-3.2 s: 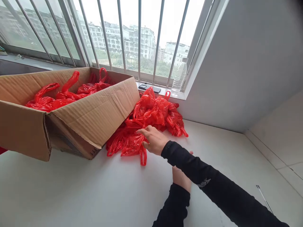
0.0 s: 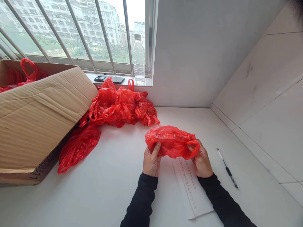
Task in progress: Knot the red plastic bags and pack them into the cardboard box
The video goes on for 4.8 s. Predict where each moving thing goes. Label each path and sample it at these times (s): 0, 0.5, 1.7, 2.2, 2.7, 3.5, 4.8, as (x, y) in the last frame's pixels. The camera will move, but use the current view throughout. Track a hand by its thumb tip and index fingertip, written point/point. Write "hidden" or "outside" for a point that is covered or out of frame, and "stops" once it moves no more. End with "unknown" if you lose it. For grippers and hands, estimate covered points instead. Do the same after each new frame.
red plastic bag: (171, 142) (172, 143) (160, 155) (168, 161) (158, 117) stops
red plastic bag: (80, 146) (80, 146) (80, 146) (80, 146) (80, 146) (116, 145) (176, 148)
left hand: (162, 144)/(159, 138) (157, 143)/(158, 136) (150, 141)/(160, 140) (158, 150)/(157, 136) (150, 151)/(148, 139) (136, 149)/(144, 142) (171, 150)/(167, 138)
right hand: (189, 144)/(188, 142) (189, 144)/(189, 141) (177, 167)/(171, 165) (171, 153)/(169, 150) (159, 111)/(158, 107) (118, 143)/(112, 142) (187, 147)/(181, 142)

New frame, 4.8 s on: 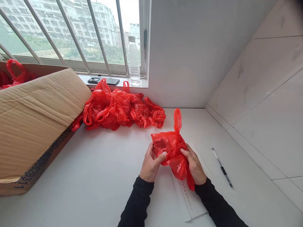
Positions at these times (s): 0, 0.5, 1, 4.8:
red plastic bag: (172, 150) (170, 152) (165, 116) hidden
left hand: (166, 152)/(162, 140) (157, 145)/(160, 142) (150, 145)/(152, 138) unknown
right hand: (182, 148)/(177, 144) (179, 150)/(175, 147) (170, 113)/(169, 110) unknown

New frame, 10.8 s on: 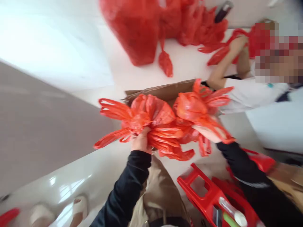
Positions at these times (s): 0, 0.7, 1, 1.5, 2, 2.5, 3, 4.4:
bunch of knotted red plastic bags: (148, 123) outside outside outside outside outside hidden hidden
left hand: (152, 128)/(145, 125) outside outside unknown

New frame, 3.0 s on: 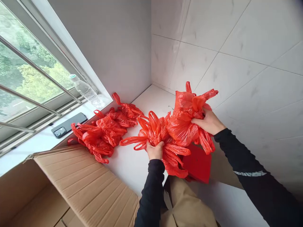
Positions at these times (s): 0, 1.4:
bunch of knotted red plastic bags: (188, 119) (204, 95)
right hand: (192, 120)/(192, 116) (201, 97)/(207, 93)

